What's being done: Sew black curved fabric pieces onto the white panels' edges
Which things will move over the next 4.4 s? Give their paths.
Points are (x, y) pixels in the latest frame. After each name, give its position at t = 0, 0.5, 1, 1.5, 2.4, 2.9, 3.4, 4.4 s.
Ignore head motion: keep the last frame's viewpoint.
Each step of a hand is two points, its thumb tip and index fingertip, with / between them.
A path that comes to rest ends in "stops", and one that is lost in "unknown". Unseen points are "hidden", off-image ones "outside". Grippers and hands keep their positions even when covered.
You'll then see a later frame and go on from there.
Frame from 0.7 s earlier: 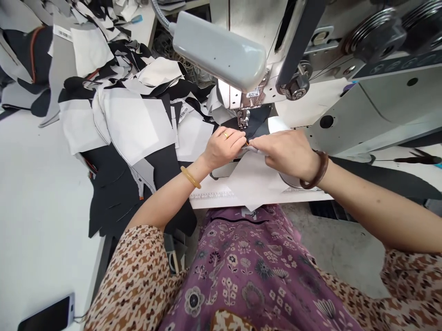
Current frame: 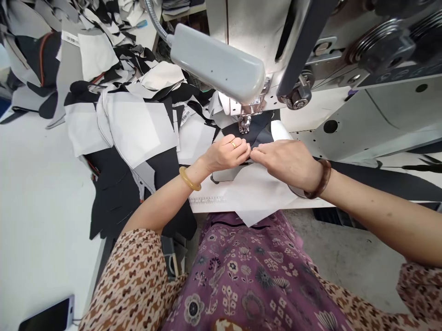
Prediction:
black curved fabric piece with white backing and orange trim: (266, 134) (262, 130) (277, 143) (281, 165) (281, 138) (281, 134) (293, 145) (278, 148)
left hand: (245, 149)/(245, 150) (242, 145)/(242, 144) (246, 146)/(244, 146) (246, 139)/(241, 142) (244, 150)/(251, 144) (244, 146)/(247, 137) (245, 143)/(245, 138) (241, 146)/(239, 152)
right hand: (266, 153)/(263, 162) (259, 149)/(256, 156) (268, 174)/(270, 173) (270, 154)/(276, 148) (266, 157)/(266, 162) (266, 150)/(261, 153) (258, 148)/(255, 151) (259, 170)/(259, 166)

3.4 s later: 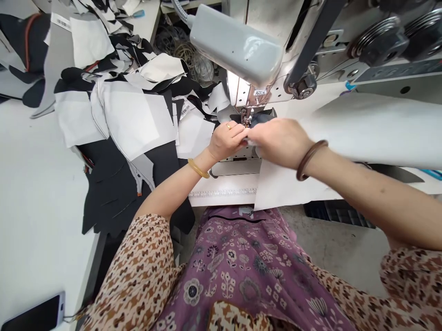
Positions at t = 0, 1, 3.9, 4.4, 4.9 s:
black curved fabric piece with white backing and orange trim: (294, 138) (279, 142) (276, 150) (275, 145) (282, 139)
left hand: (247, 137)/(246, 132) (243, 139)/(240, 145) unknown
right hand: (260, 140)/(257, 144) (260, 163)/(259, 160) (262, 156)/(261, 160) (281, 149)/(274, 156) (268, 148)/(265, 155)

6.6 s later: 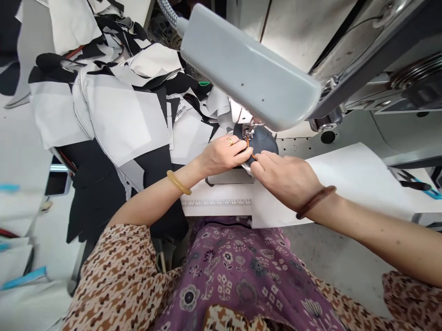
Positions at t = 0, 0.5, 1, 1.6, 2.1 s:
black curved fabric piece with white backing and orange trim: (276, 156) (273, 152) (284, 169) (285, 171) (281, 167)
right hand: (264, 167)/(265, 177) (270, 155)/(269, 164) (254, 162)/(254, 169) (260, 163)/(257, 170) (253, 160)/(250, 165)

